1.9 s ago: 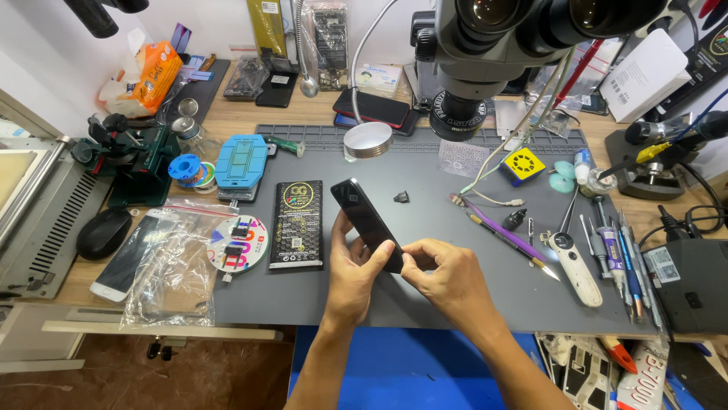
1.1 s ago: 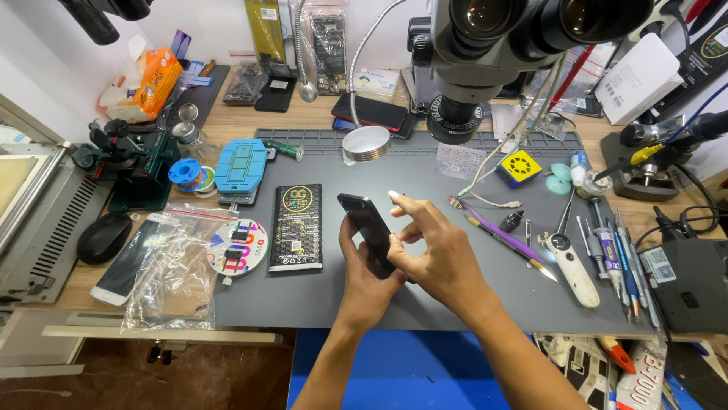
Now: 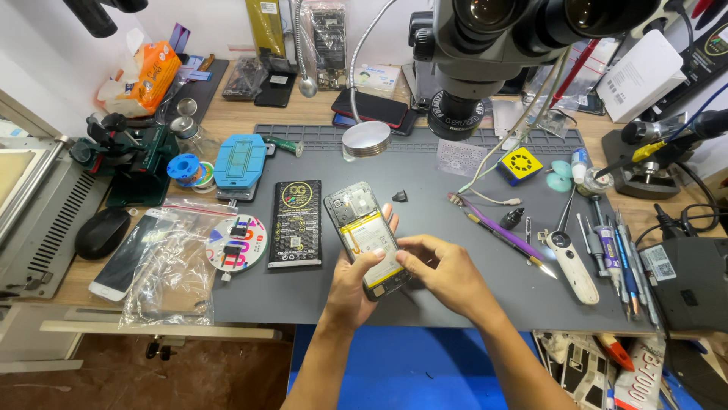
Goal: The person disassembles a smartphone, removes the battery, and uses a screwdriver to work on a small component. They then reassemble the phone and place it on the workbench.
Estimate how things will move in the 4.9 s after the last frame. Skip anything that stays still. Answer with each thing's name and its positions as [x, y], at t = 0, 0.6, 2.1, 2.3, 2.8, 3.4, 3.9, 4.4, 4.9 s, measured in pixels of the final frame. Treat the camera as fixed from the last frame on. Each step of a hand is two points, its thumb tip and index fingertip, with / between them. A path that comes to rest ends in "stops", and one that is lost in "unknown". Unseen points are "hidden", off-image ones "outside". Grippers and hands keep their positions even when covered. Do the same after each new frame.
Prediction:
smartphone body with exposed battery: [366, 239] [389, 233] [394, 220] [397, 219] [395, 224] [393, 229] [393, 233] [398, 234] [399, 234]
black phone midframe: [366, 239] [389, 233] [394, 220] [397, 219] [395, 224] [393, 229] [393, 233] [398, 234] [399, 234]
left hand: [387, 254]/[380, 208] [390, 235]/[350, 203] [391, 242]/[385, 229] [385, 240]/[379, 224] [377, 234]/[353, 185] [361, 225]/[353, 199] [351, 223]/[352, 209] stops
right hand: [396, 257]/[396, 245] [421, 237]/[400, 227] [390, 260]/[416, 215] [394, 261]/[422, 212] [396, 266]/[421, 215] [399, 272]/[418, 217] [404, 278]/[420, 220] [413, 279]/[425, 219] [411, 280]/[426, 219]

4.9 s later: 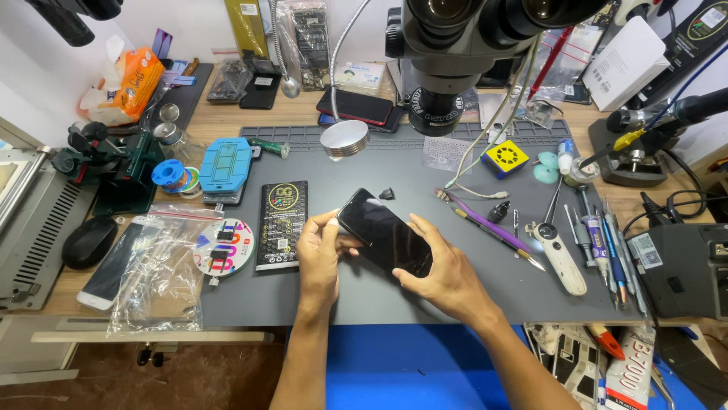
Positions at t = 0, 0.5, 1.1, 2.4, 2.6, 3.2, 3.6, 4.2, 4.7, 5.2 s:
smartphone body with exposed battery: [386, 233] [380, 226] [386, 228] [359, 233] [357, 228] [353, 220] [360, 225] [361, 224] [363, 225] [370, 225]
black phone midframe: [386, 233] [380, 226] [386, 228] [359, 233] [357, 228] [353, 220] [360, 225] [361, 224] [363, 225] [370, 225]
left hand: [334, 223]/[340, 215] [398, 245]/[389, 238] [402, 244]/[396, 237] [371, 237]/[373, 218] [362, 231]/[371, 213] [364, 221]/[361, 215] [372, 223]/[366, 219] [379, 230]/[355, 213] [382, 230]/[362, 213] [401, 242]/[351, 206]
right hand: [398, 279]/[412, 217] [396, 263]/[394, 233] [403, 259]/[398, 232] [389, 275]/[387, 265] [388, 270]/[386, 264] [399, 255]/[391, 244] [404, 258]/[401, 250] [402, 256]/[392, 247] [407, 251]/[397, 245] [409, 234]/[398, 226]

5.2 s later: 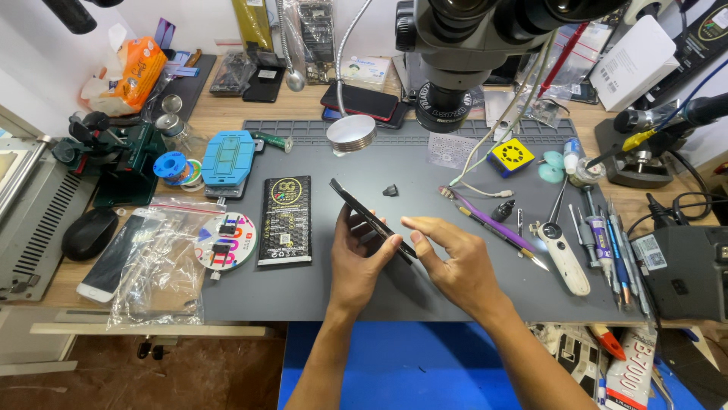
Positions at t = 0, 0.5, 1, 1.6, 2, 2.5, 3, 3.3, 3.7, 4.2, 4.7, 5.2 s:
smartphone body with exposed battery: [373, 222] [367, 228] [373, 228] [366, 222] [366, 221] [360, 221] [357, 225] [363, 225] [366, 221] [365, 223] [374, 229] [373, 226]
black phone midframe: [373, 222] [369, 222] [376, 221] [373, 217] [375, 217] [377, 217] [374, 222] [377, 224] [374, 219] [379, 218] [390, 226] [393, 227]
left hand: [405, 240]/[353, 203] [398, 239]/[340, 203] [397, 245]/[342, 204] [388, 243]/[362, 203] [379, 233]/[368, 202] [375, 231]/[372, 206] [375, 232]/[374, 210] [377, 233]/[378, 219] [391, 227]/[358, 205] [380, 228]/[373, 209] [386, 239]/[384, 217] [401, 242]/[376, 203]
right hand: [413, 232]/[402, 223] [389, 225]/[387, 215] [405, 222]/[397, 215] [399, 265]/[405, 222] [397, 259]/[408, 222] [397, 255]/[406, 228] [382, 264]/[404, 232] [384, 264]/[399, 240] [395, 251]/[394, 239] [393, 255]/[401, 239] [449, 219]/[425, 258] [376, 212]/[397, 245]

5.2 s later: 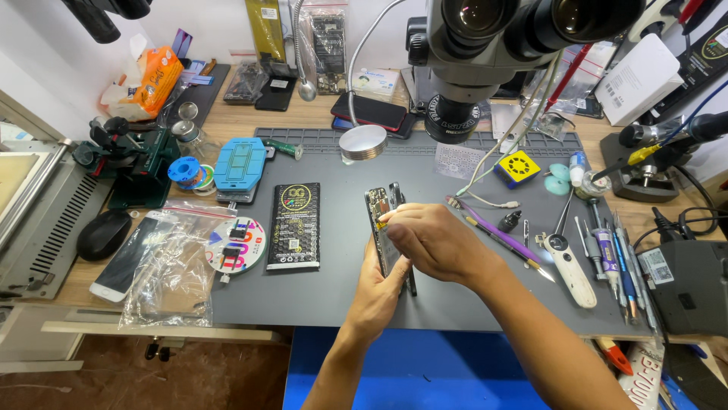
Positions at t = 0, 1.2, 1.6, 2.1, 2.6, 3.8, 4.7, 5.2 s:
smartphone body with exposed battery: [383, 231] [368, 234] [356, 233] [345, 223] [353, 216] [359, 219] stops
black phone midframe: [402, 233] [390, 232] [391, 220] [450, 218] stops
small orange flex cable: hidden [413, 261] [405, 251] [408, 254] [407, 253] [364, 199] [377, 217] [369, 223]
left hand: [410, 248]/[385, 210] [401, 247]/[385, 226] [387, 237]/[365, 221] [359, 223]/[342, 209] [362, 216]/[348, 199] [348, 207]/[350, 195] [373, 216]/[375, 212] [365, 217]/[365, 209]
right hand: [389, 217]/[408, 250] [414, 238]/[410, 223] [415, 257]/[416, 232] [483, 241]/[478, 228] [409, 266]/[418, 257] [380, 204]/[377, 198] [419, 233]/[424, 209] [565, 265]/[587, 250]

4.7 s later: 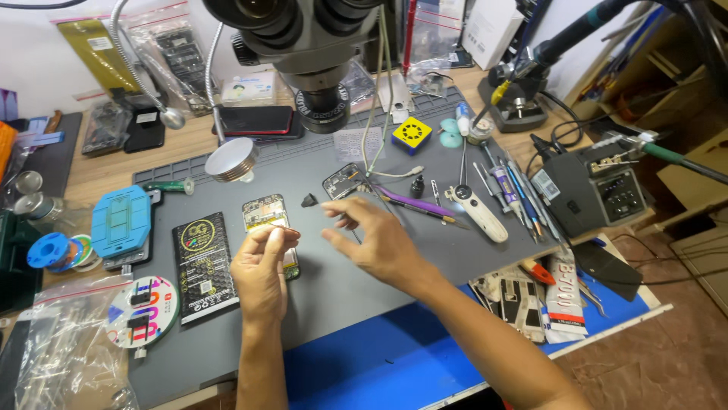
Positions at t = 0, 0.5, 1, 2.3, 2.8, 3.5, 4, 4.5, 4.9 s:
small orange flex cable: [284, 230] [280, 237] [282, 239] [274, 211] [277, 224] [276, 220] [276, 220] [285, 222] [286, 225]
white handheld magnifier tool: [481, 214] [481, 205] [474, 165] [447, 177] stops
left hand: [280, 231]/[281, 226] [273, 234]/[271, 225] [270, 237]/[271, 230] [257, 221]/[260, 212] [260, 223]/[263, 205] [270, 225]/[272, 215] [274, 225]/[273, 217] [291, 230]/[286, 218] [292, 234]/[278, 217]
right hand: [325, 234]/[322, 209] [471, 213]/[485, 194] [473, 164]/[476, 157] [274, 206]/[262, 215] [277, 216]/[277, 224] [274, 225]/[276, 226] [272, 224]/[274, 226] [281, 220]/[274, 218] [290, 222]/[289, 219]

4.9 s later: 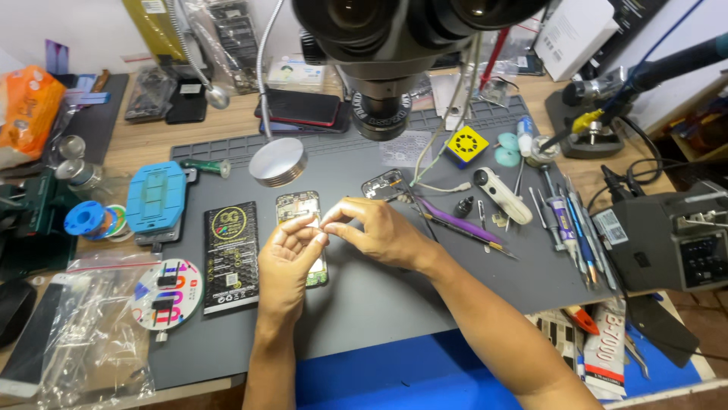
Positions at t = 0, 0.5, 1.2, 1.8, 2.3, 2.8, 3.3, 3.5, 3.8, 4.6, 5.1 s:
small orange flex cable: [320, 227] [352, 264] [353, 288] stops
white tool drawer: hidden [163, 381] [163, 381] outside outside outside stops
left hand: [325, 236]/[312, 216] [299, 262]/[300, 251] [317, 341]/[323, 329] [202, 406]/[186, 405] outside outside outside outside outside outside outside
right hand: [327, 229]/[326, 225] [357, 263]/[358, 267] [413, 365]/[417, 364] outside outside outside outside outside outside outside [271, 395]/[258, 409]

